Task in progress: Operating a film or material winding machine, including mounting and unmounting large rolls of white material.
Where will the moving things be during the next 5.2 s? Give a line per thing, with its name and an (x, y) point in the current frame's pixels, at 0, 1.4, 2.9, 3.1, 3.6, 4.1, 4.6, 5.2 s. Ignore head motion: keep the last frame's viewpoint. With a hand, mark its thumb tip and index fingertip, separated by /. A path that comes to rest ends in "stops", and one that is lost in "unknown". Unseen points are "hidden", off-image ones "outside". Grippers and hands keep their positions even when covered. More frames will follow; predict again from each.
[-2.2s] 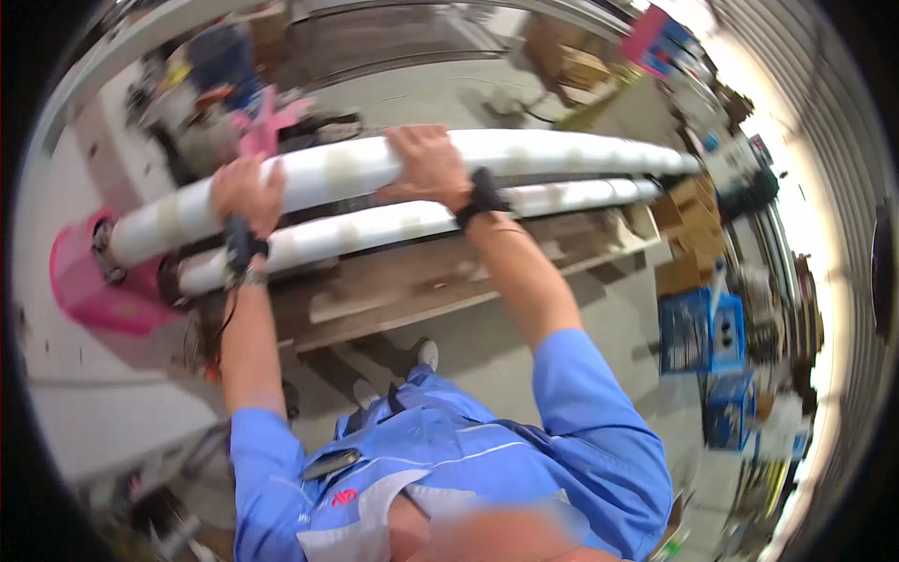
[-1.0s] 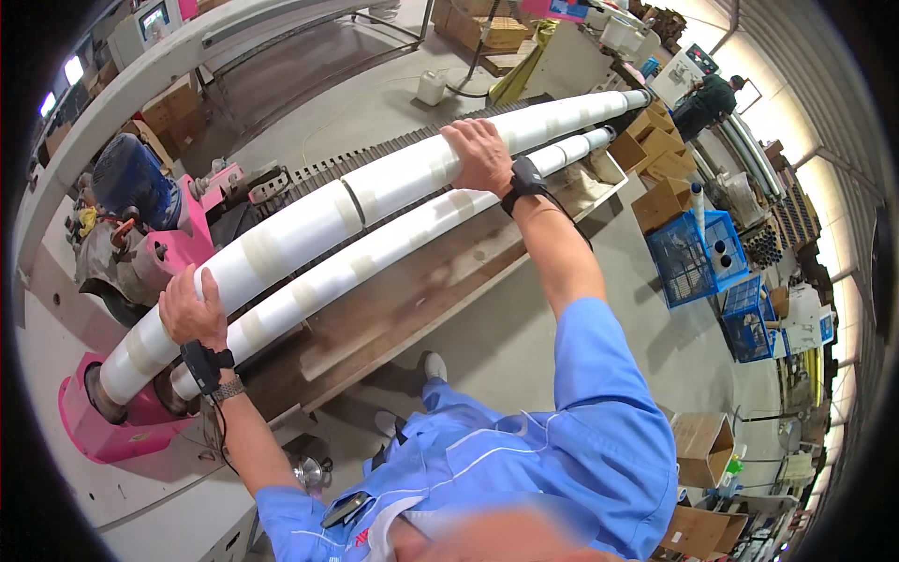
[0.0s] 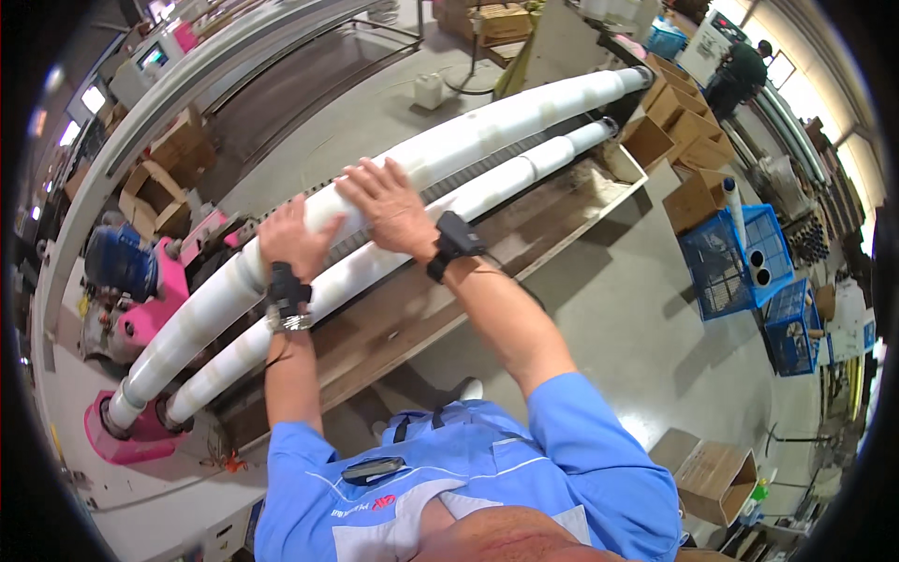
wide white film roll: (414, 166) (468, 148) (525, 121) (529, 115) (530, 114) (533, 112) (531, 119) (526, 118)
thin white film roll: (351, 274) (351, 274) (351, 274) (401, 276) (470, 236) (394, 272) (414, 254) (436, 232)
left hand: (339, 217)/(303, 197) (366, 214)/(326, 192) (489, 255)/(458, 221) (479, 243)/(453, 209) (485, 220)/(471, 193) (475, 238)/(447, 216) (411, 251)/(397, 235) (469, 260)/(443, 228)
right hand: (370, 214)/(342, 183) (520, 139)/(503, 113) (526, 146)/(500, 109) (524, 146)/(503, 111) (525, 144)/(505, 114) (526, 140)/(507, 112) (530, 140)/(502, 109) (527, 141)/(501, 108)

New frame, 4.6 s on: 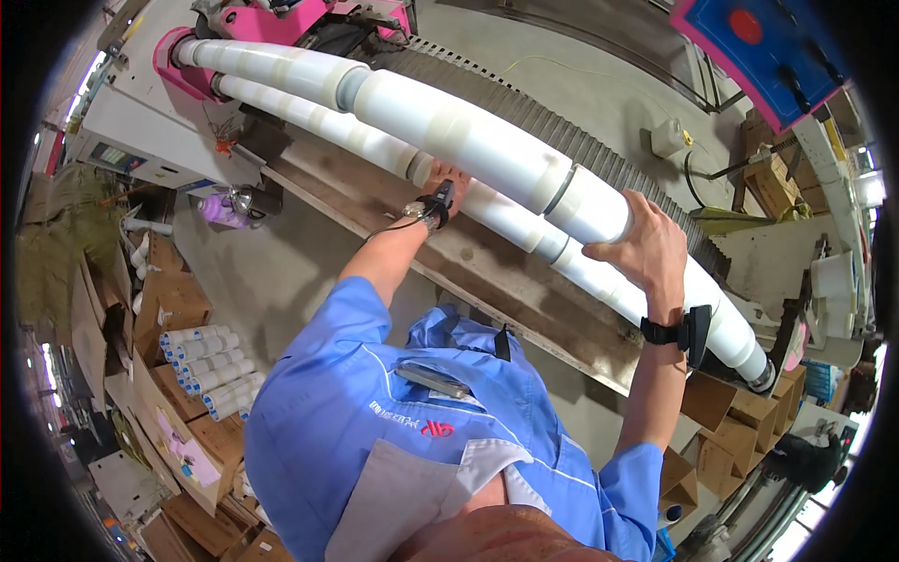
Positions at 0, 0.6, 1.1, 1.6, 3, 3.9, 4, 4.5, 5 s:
wide white film roll: (625, 242) (623, 234) (618, 232) (613, 230) (513, 167) (513, 167) (513, 167) (614, 223) (599, 217)
thin white film roll: (471, 197) (481, 204) (354, 135) (422, 170) (403, 168) (407, 168) (415, 174) (540, 244) (540, 244)
left hand: (456, 191)/(466, 169) (472, 251)/(485, 208) (405, 148)/(406, 155) (455, 178)/(452, 191) (392, 142)/(397, 148) (388, 149)/(380, 162) (395, 143)/(396, 151) (342, 105)/(373, 102) (345, 73)/(361, 73)
right hand: (598, 253)/(627, 201) (596, 250)/(627, 199) (599, 256)/(627, 199) (596, 252)/(623, 199) (438, 198)/(443, 163) (446, 215)/(441, 175) (445, 232)/(445, 191) (550, 347)/(544, 347) (702, 389)/(688, 362)

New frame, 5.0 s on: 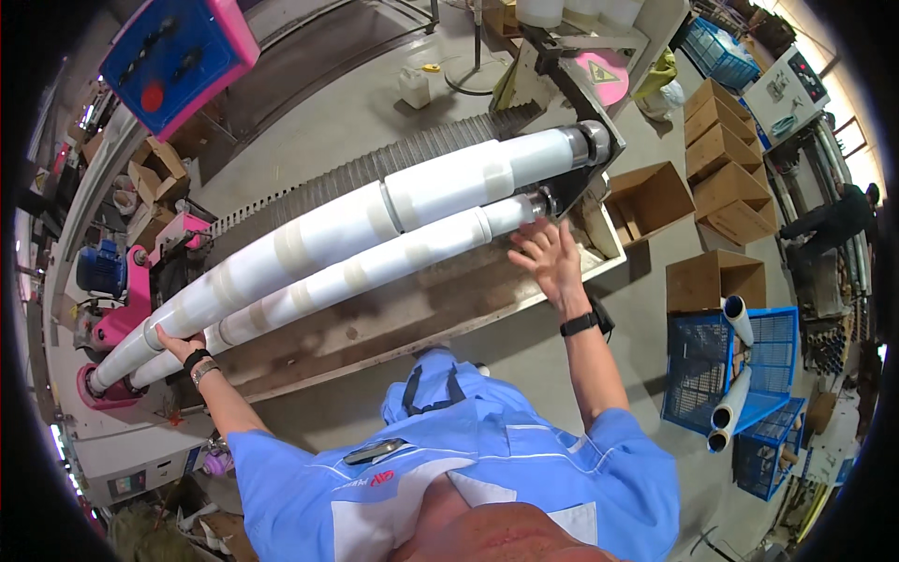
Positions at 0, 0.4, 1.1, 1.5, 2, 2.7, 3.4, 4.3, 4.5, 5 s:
wide white film roll: (316, 242) (404, 198) (605, 159) hidden hidden hidden hidden hidden hidden hidden
short white film roll end: (541, 155) (540, 153) (725, 152) (687, 219) (755, 255) hidden hidden hidden hidden hidden
narrow white film roll with blue core: hidden hidden hidden (634, 168) (750, 208) (716, 105) hidden hidden hidden hidden
thin white film roll: (351, 277) (351, 277) (351, 277) (351, 277) hidden hidden hidden (373, 291) hidden hidden
left hand: (154, 325)/(165, 313) (155, 330)/(167, 319) (458, 204)/(447, 184) (642, 187)/(620, 146) (744, 223)/(743, 185) (510, 311)/(499, 309) (529, 415)/(518, 419) (219, 362)/(232, 365) (222, 352)/(234, 350) (286, 333)/(292, 322)
right hand: (566, 222)/(533, 220) (537, 165)/(510, 162) (739, 148)/(728, 139) (696, 223)/(708, 223) (750, 263)/(770, 264) (734, 113)/(707, 109) (597, 247)/(592, 251) (546, 203)/(536, 205) (552, 212)/(540, 214) (606, 184)/(599, 186)

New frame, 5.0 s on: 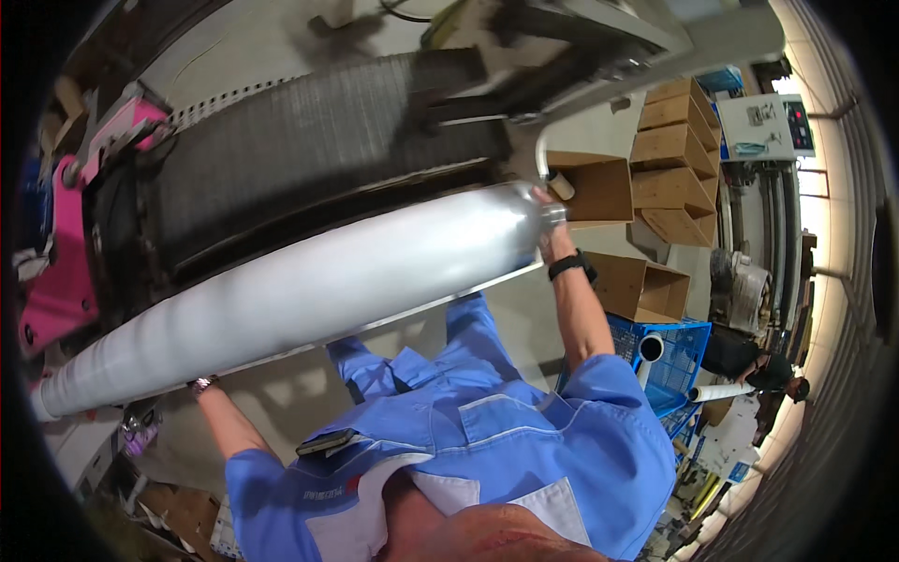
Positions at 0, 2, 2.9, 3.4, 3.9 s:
left hand: (159, 342)/(163, 324) (312, 467)/(316, 462) (215, 453)/(218, 453) (60, 376)/(65, 368) (78, 364)/(80, 359)
right hand: (545, 191)/(535, 187) (115, 442)/(97, 432) unknown

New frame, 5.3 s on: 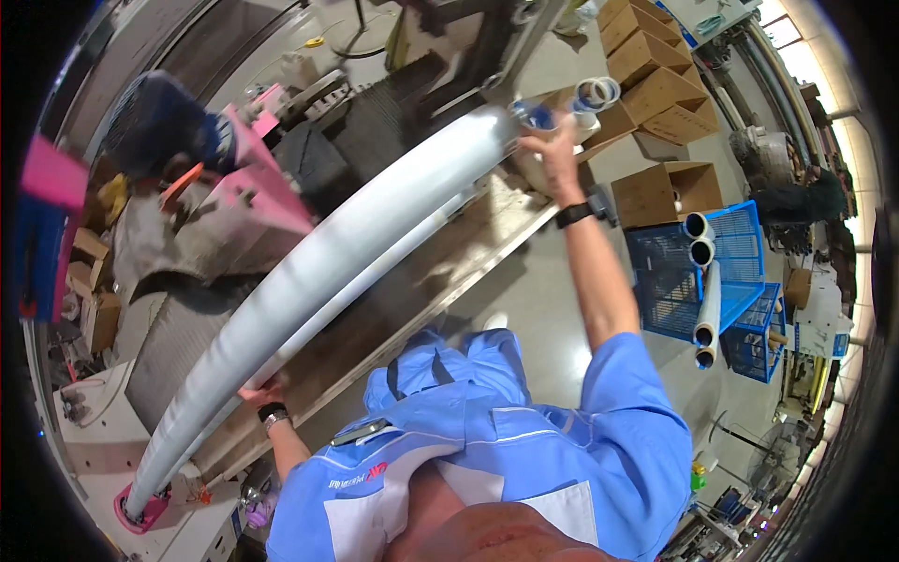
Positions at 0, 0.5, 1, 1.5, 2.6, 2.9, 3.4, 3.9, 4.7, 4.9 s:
thin white film roll: (365, 278) (488, 166) (552, 121) (552, 121) (552, 121) (544, 125) (583, 106) (558, 158) hidden hidden
left hand: (232, 376)/(243, 358) (396, 228)/(404, 211) (524, 166)/(530, 179) (573, 19)/(573, 30) (518, 155)/(510, 149) (518, 158)/(511, 149) (517, 151)/(509, 147) (499, 215)/(497, 217) (646, 225)/(651, 206) (670, 283)/(686, 268)
right hand: (527, 141)/(543, 116) (616, 107)/(603, 97) (583, 191)/(571, 197) (707, 135)/(692, 130) (528, 145)/(527, 159) (513, 144)/(517, 149) (567, 157)/(560, 157) (517, 212)/(521, 204) (634, 285)/(618, 283) (679, 287)/(664, 271)

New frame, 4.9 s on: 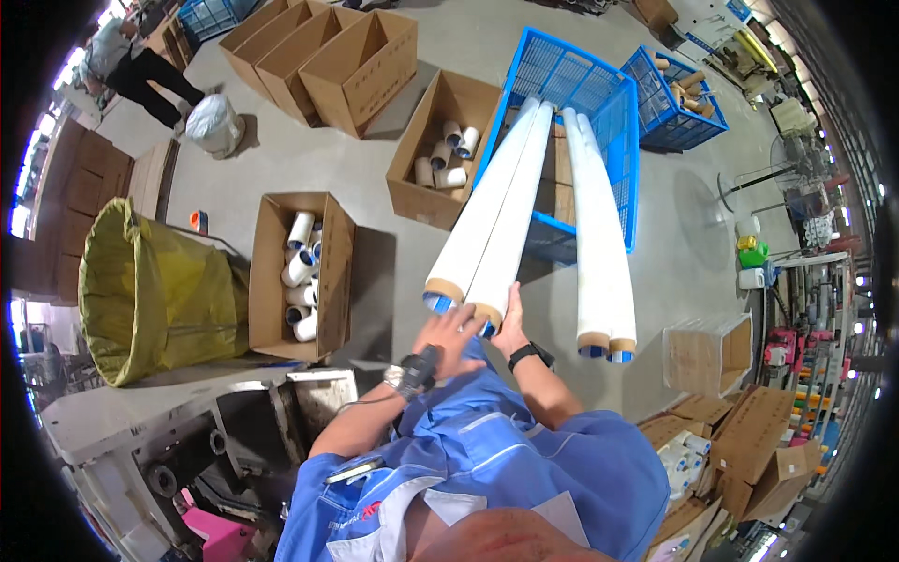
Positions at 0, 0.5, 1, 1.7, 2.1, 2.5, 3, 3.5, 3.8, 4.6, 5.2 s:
long white film roll with cardboard core: (511, 218) (461, 235) (346, 390) (264, 378) (251, 438) (302, 452) outside stops
long white film roll with cardboard core: (480, 211) (480, 211) (480, 211) (480, 211) (480, 211) (480, 211) (490, 204) (417, 256) (348, 359) (224, 420) (274, 537)
left hand: (475, 362)/(479, 318) (411, 354)/(388, 313) (258, 525)/(235, 505) (298, 501)/(294, 484) (295, 483)/(295, 464) outside (388, 386)/(369, 361) (360, 379)/(321, 347) (246, 482)/(219, 461) outside/(251, 540) outside
right hand: (516, 291)/(486, 291) (515, 210)/(471, 212) (501, 173)/(481, 178) (266, 195)/(274, 197) (300, 430)/(302, 429) (359, 277)/(362, 264) (484, 233)/(471, 237) (457, 237)/(429, 244) (481, 206)/(458, 214) (214, 174)/(220, 174) (298, 484)/(277, 470)

